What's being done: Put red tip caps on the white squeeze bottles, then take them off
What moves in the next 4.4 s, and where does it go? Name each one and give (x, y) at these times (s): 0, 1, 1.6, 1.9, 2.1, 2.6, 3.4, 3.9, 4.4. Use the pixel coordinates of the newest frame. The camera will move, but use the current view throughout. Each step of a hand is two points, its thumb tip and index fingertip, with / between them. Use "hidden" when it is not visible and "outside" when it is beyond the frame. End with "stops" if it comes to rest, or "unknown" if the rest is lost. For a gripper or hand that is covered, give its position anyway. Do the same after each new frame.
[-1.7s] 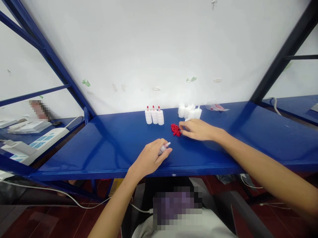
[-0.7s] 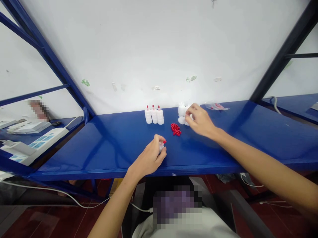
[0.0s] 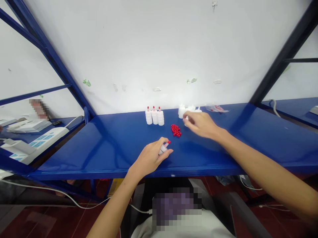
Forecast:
white squeeze bottle: (163, 149) (164, 150) (165, 149) (164, 147) (177, 125) (189, 119) stops
left hand: (172, 150)/(170, 145) (173, 151)/(168, 152) (173, 152)/(168, 152) (173, 151)/(170, 144) (171, 150)/(169, 138) (167, 146)/(166, 151) (168, 149)/(164, 152) (166, 149)/(169, 148) (164, 146)/(165, 139)
right hand: (183, 122)/(183, 122) (183, 132)/(186, 134) (174, 140)/(178, 143) (170, 140)/(173, 143) (181, 119)/(181, 122) (192, 111)/(192, 111) (167, 147)/(169, 147) (170, 136)/(179, 143) (182, 132)/(186, 133)

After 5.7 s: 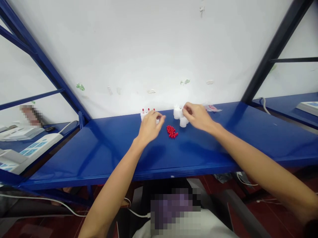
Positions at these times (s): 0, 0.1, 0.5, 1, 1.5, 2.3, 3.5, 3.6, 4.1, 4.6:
white squeeze bottle: (156, 120) (156, 120) (156, 120) (157, 125) (158, 129) (153, 150) (155, 147) (156, 147) (169, 126) hidden
red tip cap: (154, 110) (154, 110) (154, 110) (154, 115) (158, 118) hidden hidden hidden hidden hidden
left hand: (165, 117)/(163, 120) (154, 110)/(152, 119) (156, 113)/(153, 110) (157, 117)/(156, 118) (162, 118)/(162, 123) (159, 150)/(159, 150) (162, 148)/(159, 145) (162, 148)/(160, 146) (158, 145)/(156, 145) (162, 147)/(158, 147)
right hand: (183, 111)/(184, 115) (187, 108)/(188, 111) (184, 112)/(185, 116) (182, 113)/(182, 113) (181, 120)/(180, 124) (159, 145)/(163, 147) (172, 128)/(175, 132) (167, 137)/(169, 139) (173, 124)/(176, 129) (173, 126)/(177, 128)

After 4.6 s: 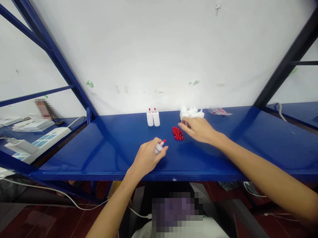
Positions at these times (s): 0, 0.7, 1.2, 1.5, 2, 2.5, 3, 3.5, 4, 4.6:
white squeeze bottle: (158, 148) (161, 149) (162, 150) (161, 149) (180, 123) (190, 124) (190, 126) hidden hidden hidden
left hand: (167, 148)/(163, 148) (168, 150)/(169, 144) (169, 150)/(168, 146) (169, 151)/(168, 146) (167, 147)/(162, 146) (160, 146)/(161, 152) (169, 151)/(169, 151) (168, 151)/(170, 147) stops
right hand: (179, 127)/(183, 129) (183, 130)/(187, 133) (187, 136)/(187, 137) (181, 134)/(184, 135) (183, 122)/(185, 126) (188, 119)/(193, 124) (167, 148)/(172, 151) (184, 131)/(186, 132) (184, 133)/(185, 133) (174, 134)/(174, 133)

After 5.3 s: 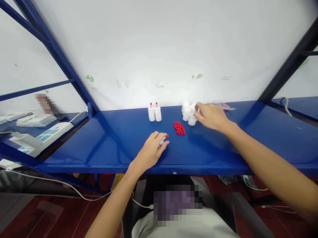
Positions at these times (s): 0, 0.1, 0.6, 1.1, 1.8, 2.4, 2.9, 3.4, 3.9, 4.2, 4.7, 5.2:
white squeeze bottle: (162, 141) (163, 141) (163, 144) (167, 143) (166, 144) (165, 143) (173, 134) (194, 117) stops
red tip cap: hidden hidden hidden hidden hidden hidden (167, 141) (169, 140) (171, 141) (174, 143) hidden hidden
left hand: (168, 142)/(169, 138) (170, 143)/(170, 139) (172, 145)/(169, 144) (169, 144)/(170, 147) (172, 146)/(171, 146) (173, 146)/(172, 143) (172, 146)/(171, 137) (169, 143)/(169, 147) (173, 148)/(170, 147) (175, 151)/(174, 149) (167, 142)/(170, 136) (174, 147)/(174, 142)
right hand: (196, 112)/(196, 111) (195, 114)/(196, 113) (181, 127)/(182, 124) (175, 142)/(181, 146) (187, 130)/(189, 131) (179, 134)/(180, 134) (181, 130)/(180, 132) (198, 109)/(198, 112) (172, 144)/(174, 144) (172, 146)/(180, 147) (178, 127)/(187, 133) (186, 129)/(188, 131)

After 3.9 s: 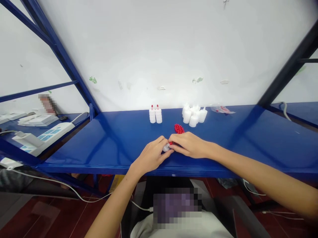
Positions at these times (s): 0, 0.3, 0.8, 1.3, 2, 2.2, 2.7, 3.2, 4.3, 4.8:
white squeeze bottle: (166, 147) (168, 149) (162, 143) (168, 147) (169, 144) (174, 136) (193, 119) (193, 120) hidden hidden
white squeeze bottle: (153, 116) (153, 116) (153, 116) (153, 116) (153, 116) (153, 116) (153, 116) (150, 119) (163, 146) (167, 148)
red tip cap: (152, 106) (152, 106) (152, 106) (152, 106) (152, 106) (152, 106) (152, 106) (149, 110) (169, 140) hidden
left hand: (173, 150)/(170, 149) (175, 153)/(174, 151) (167, 144)/(170, 138) (173, 149)/(174, 144) (176, 146)/(174, 136) (184, 140)/(179, 128) (151, 107)/(149, 103) (152, 118)/(151, 113) (167, 148)/(166, 145) (169, 150)/(169, 148)
right hand: (172, 146)/(174, 146) (172, 148)/(179, 150) (178, 129)/(186, 136) (186, 132)/(187, 133) (175, 139)/(178, 141) (178, 133)/(181, 135) (198, 106)/(197, 110) (197, 111)/(197, 113) (181, 124)/(185, 120) (174, 145)/(179, 148)

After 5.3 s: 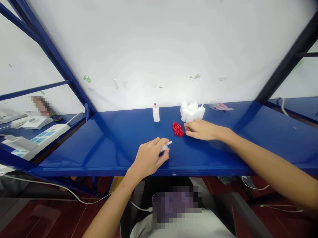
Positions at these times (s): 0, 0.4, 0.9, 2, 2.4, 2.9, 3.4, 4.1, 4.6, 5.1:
white squeeze bottle: (164, 147) (165, 146) (164, 146) (189, 128) (197, 122) (197, 122) hidden hidden hidden hidden
white squeeze bottle: hidden hidden hidden (159, 147) (163, 151) (166, 148) (161, 146) (162, 147) (171, 139) (197, 119)
left hand: (168, 149)/(168, 145) (168, 149)/(168, 145) (169, 149)/(169, 142) (170, 148)/(166, 145) (171, 151)/(166, 153) (169, 150)/(170, 149) (167, 144)/(168, 145) (169, 147)/(171, 141) (171, 148)/(168, 135) (163, 144)/(163, 155)
right hand: (187, 132)/(192, 133) (184, 131)/(185, 133) (173, 143)/(174, 144) (185, 122)/(187, 123) (171, 149)/(174, 150) (170, 145)/(181, 149) (186, 128)/(191, 132) (184, 127)/(185, 130) (181, 136)/(182, 139) (202, 113)/(205, 118)

